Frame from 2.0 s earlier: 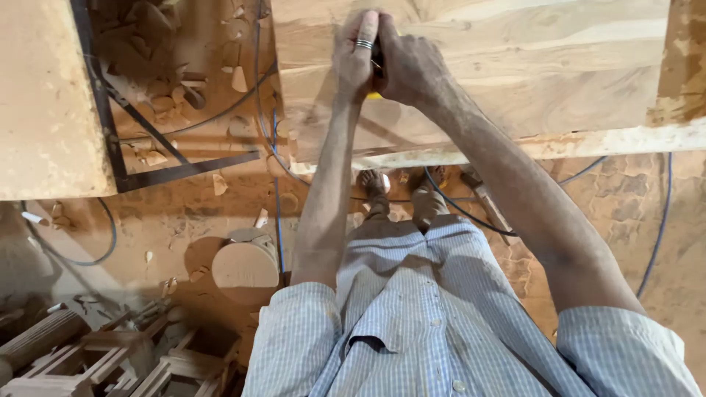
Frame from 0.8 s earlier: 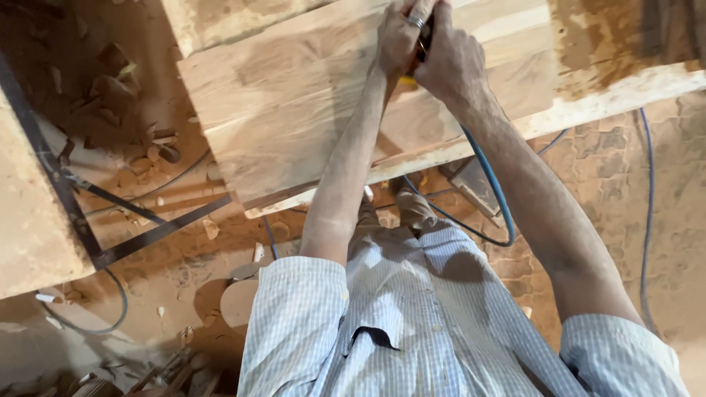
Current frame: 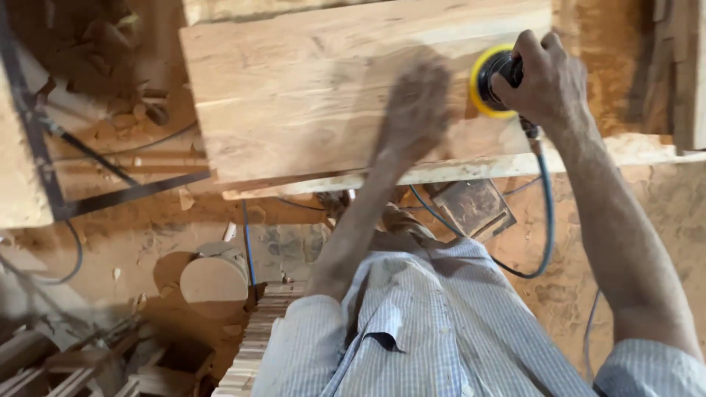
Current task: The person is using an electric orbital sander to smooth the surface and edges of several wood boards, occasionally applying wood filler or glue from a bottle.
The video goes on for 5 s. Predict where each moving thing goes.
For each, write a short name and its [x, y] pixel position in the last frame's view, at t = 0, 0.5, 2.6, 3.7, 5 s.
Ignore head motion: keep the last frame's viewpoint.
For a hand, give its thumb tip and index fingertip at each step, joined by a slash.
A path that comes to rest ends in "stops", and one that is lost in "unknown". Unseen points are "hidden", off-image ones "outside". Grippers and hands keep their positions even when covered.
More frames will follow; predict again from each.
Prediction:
yellow and black orbital sander: [503, 82] [396, 56] hidden [342, 60] [350, 4]
left hand: [458, 107]/[455, 69] [261, 112]/[231, 88] [236, 105]/[244, 103] [233, 110]/[233, 107] [249, 90]/[243, 106]
right hand: [500, 78]/[521, 54] [392, 42]/[398, 40] unknown

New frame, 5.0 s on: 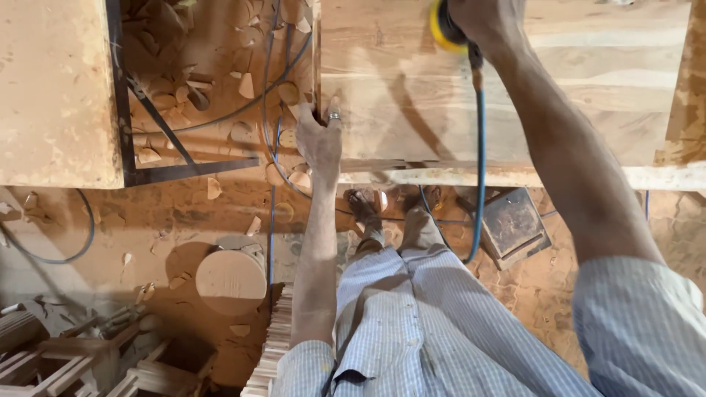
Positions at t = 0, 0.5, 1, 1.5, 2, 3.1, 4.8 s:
yellow and black orbital sander: [458, 20] [376, 30] [331, 60] [448, 41] [407, 14] [650, 118] hidden
left hand: [338, 98]/[325, 114] [322, 102]/[318, 111] [307, 114]/[323, 121] [316, 99]/[317, 113] [315, 103]/[315, 115] [296, 120]/[302, 135] [316, 115]/[320, 129]
right hand: outside/[465, 2] outside [318, 41]/[314, 23] [444, 12]/outside outside [666, 100]/[673, 98] unknown

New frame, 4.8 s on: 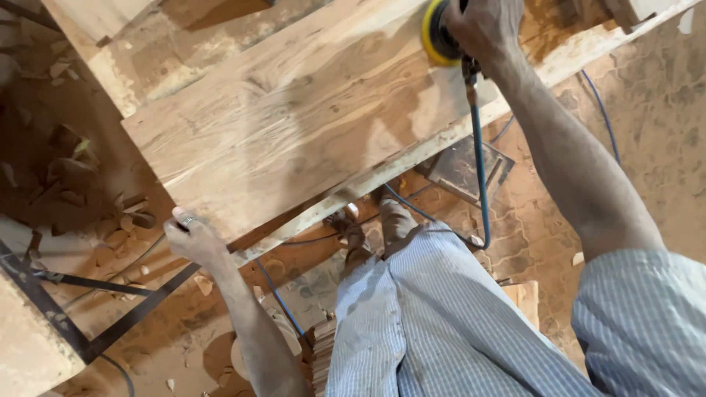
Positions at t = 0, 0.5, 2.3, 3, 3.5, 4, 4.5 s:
yellow and black orbital sander: hidden [372, 71] [472, 58] [383, 101] [329, 140] [436, 63] [297, 116]
left hand: [176, 209]/[192, 216] [181, 197]/[196, 206] [185, 191]/[200, 205] [188, 188]/[202, 202] [190, 187]/[205, 204] [187, 199]/[201, 212] [184, 171]/[179, 163]

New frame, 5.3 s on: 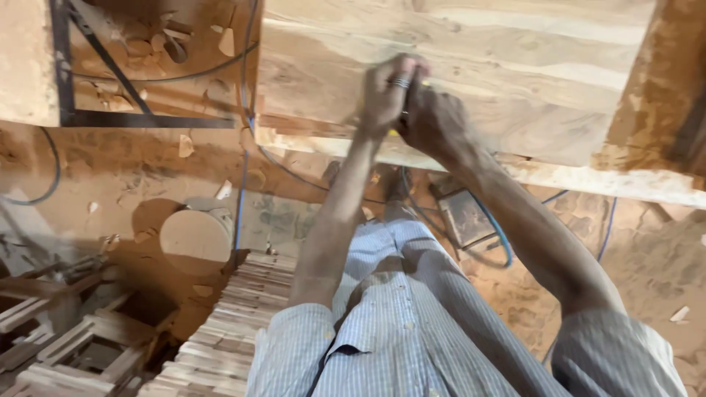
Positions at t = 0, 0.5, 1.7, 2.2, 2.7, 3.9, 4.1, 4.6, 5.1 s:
yellow and black orbital sander: [406, 108] [542, 133] [340, 76] [508, 111] [456, 105] [573, 141] [509, 121] [385, 75] [401, 68]
left hand: [409, 59]/[427, 67] [592, 119]/[601, 104] [321, 40]/[342, 32] [550, 100]/[551, 87] [457, 74]/[469, 65] [620, 127]/[627, 119] [540, 103]/[549, 94] [375, 45]/[391, 34] [390, 38]/[409, 26]
right hand: [399, 112]/[423, 65] [537, 149]/[557, 153] [348, 76]/[352, 39] [503, 132]/[535, 103] [455, 109]/[470, 75] [562, 160]/[614, 131] [513, 141]/[553, 102] [393, 93]/[398, 46] [402, 81]/[410, 34]

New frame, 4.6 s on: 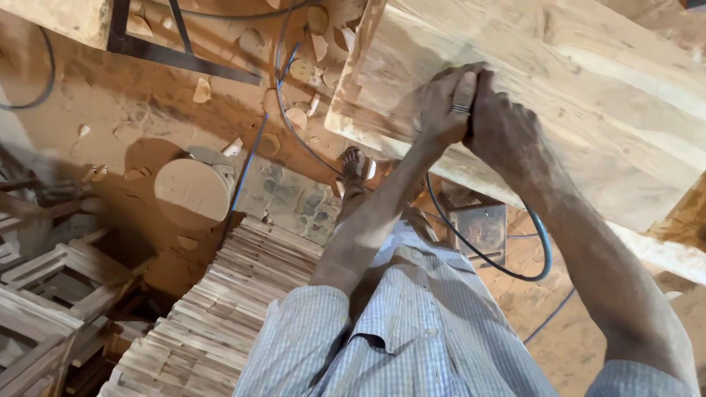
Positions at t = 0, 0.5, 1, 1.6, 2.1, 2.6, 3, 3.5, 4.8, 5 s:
yellow and black orbital sander: [468, 106] [484, 104] [419, 70] [407, 72] [466, 111] [419, 106] [450, 116] [473, 116] [381, 85] [387, 96]
left hand: [472, 75]/[486, 67] [487, 72]/[504, 64] [400, 34]/[427, 18] [391, 44]/[415, 27] [466, 87]/[482, 78] [401, 67]/[422, 55] [449, 83]/[464, 76] [467, 72]/[484, 65] [358, 55]/[385, 46] [368, 64]/[391, 57]
right hand: [470, 126]/[491, 82] [482, 117]/[507, 74] [426, 68]/[435, 33] [415, 75]/[421, 39] [457, 123]/[478, 81] [421, 112]/[433, 62] [445, 127]/[465, 85] [452, 102]/[470, 70] [383, 87]/[388, 51] [388, 104]/[397, 64]

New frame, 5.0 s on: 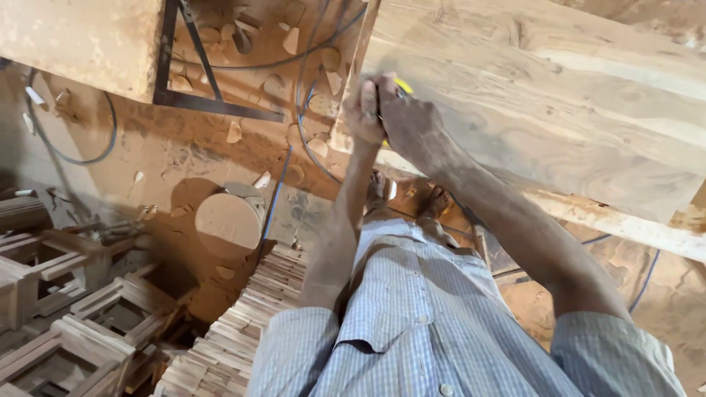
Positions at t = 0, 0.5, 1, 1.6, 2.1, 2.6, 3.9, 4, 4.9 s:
yellow and black orbital sander: [388, 110] [496, 177] [372, 122] [481, 131] [598, 170] [600, 166] [610, 171] stops
small white glue bottle: hidden hidden hidden hidden hidden hidden [502, 52] [501, 53] [496, 74]
left hand: [366, 84]/[389, 76] [509, 155]/[520, 151] [353, 97]/[375, 99] [487, 103]/[508, 102] [533, 92]/[536, 92] outside [513, 55]/[504, 48] [512, 57]/[502, 50] [503, 76]/[497, 67]
right hand: [390, 118]/[394, 81] [483, 185]/[515, 158] [372, 129]/[377, 108] [469, 136]/[500, 104] [587, 166]/[629, 151] [601, 158]/[624, 149] [610, 164]/[639, 160] stops

